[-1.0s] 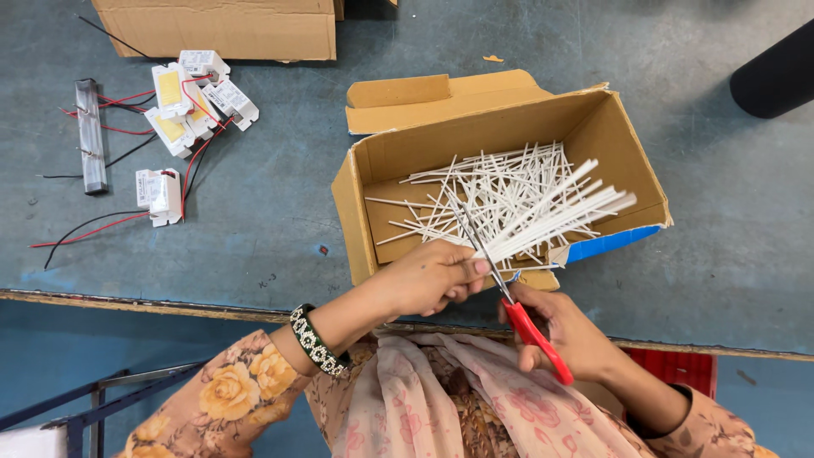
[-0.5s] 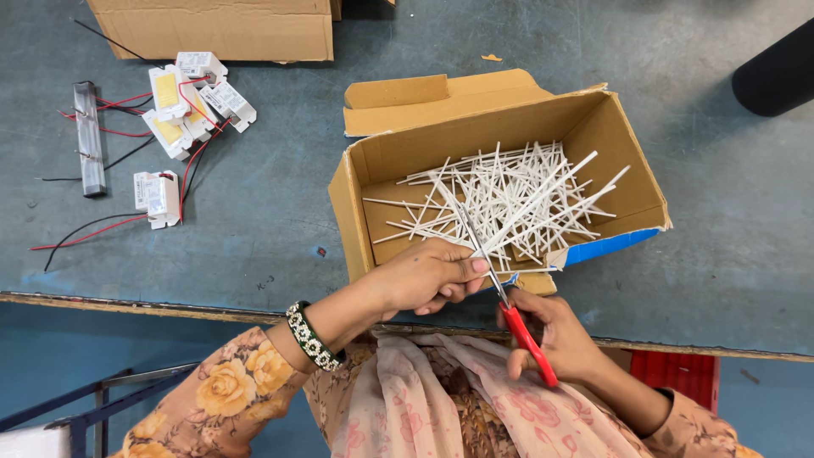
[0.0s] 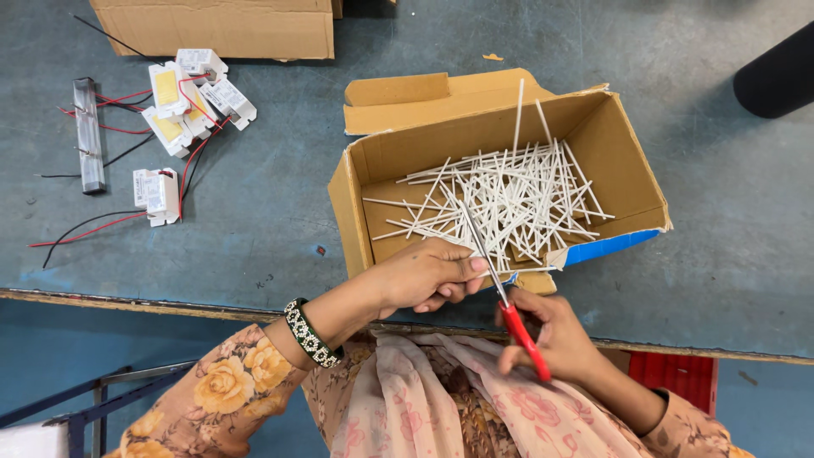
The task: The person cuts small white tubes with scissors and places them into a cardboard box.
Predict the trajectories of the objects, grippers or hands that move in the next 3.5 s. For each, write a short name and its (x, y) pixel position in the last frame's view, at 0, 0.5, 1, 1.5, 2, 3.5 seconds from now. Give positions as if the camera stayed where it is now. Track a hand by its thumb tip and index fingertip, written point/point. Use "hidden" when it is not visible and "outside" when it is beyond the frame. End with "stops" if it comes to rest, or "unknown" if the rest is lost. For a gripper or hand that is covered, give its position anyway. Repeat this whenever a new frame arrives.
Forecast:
red-handled scissors: (501, 295) (717, 209) (673, 253) (677, 239) stops
bunch of small white tubes: (481, 260) (457, 232) (455, 226) (425, 197) (386, 187) (264, 162)
left hand: (484, 262)/(464, 293) (458, 238)/(470, 258) (453, 229)/(479, 229) (397, 169)/(446, 179) (357, 168)/(394, 152) (217, 149)/(251, 123)
right hand: (490, 368)/(509, 327) (677, 266)/(698, 236) (673, 256)/(691, 228) (641, 239)/(648, 236) (668, 238)/(651, 246) (605, 235)/(593, 227)

